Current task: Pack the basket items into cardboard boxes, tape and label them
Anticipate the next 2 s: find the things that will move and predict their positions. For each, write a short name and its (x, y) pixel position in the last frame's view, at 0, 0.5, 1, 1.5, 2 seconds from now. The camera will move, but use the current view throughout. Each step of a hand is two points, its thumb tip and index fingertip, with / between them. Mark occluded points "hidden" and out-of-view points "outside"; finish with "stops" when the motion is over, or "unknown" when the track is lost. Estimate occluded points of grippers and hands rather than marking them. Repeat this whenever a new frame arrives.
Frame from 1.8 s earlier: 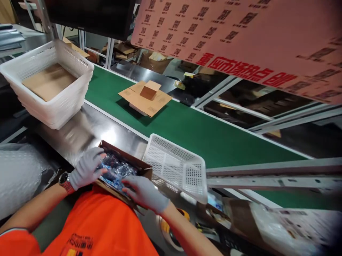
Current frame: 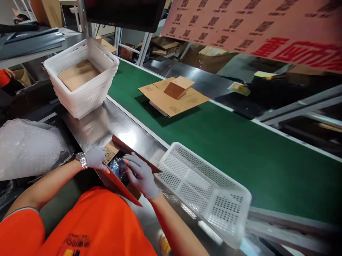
brown cardboard box: (126, 169) (125, 170) (122, 167) (131, 169) (135, 169)
left hand: (110, 170)/(102, 164) (115, 165)/(106, 157) (118, 188)/(123, 168) (125, 183)/(136, 168) (126, 184)/(135, 170)
right hand: (128, 168)/(121, 161) (134, 176)/(131, 169) (136, 151)/(133, 146) (145, 170)/(143, 163) (141, 162)/(144, 158)

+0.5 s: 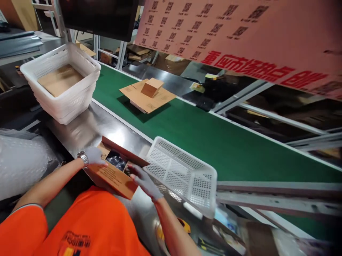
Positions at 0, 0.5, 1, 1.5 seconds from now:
brown cardboard box: (118, 169) (114, 166) (123, 167) (126, 166)
left hand: (108, 165)/(98, 160) (112, 189)/(115, 167) (119, 182)/(127, 165) (119, 182)/(126, 167)
right hand: (126, 173)/(123, 167) (126, 149)/(122, 145) (135, 166)/(133, 159) (130, 159)/(133, 154)

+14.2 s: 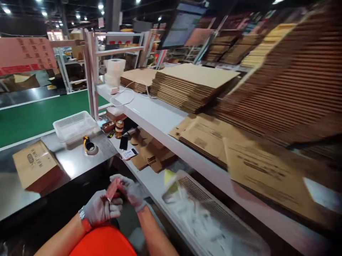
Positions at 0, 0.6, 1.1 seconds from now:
white shipping label: (113, 189) (39, 158) (34, 159)
left hand: (114, 193)/(118, 196) (49, 189)/(56, 192) (24, 195)/(34, 194)
right hand: (116, 184)/(115, 186) (40, 157)/(47, 158) (39, 160)/(39, 159)

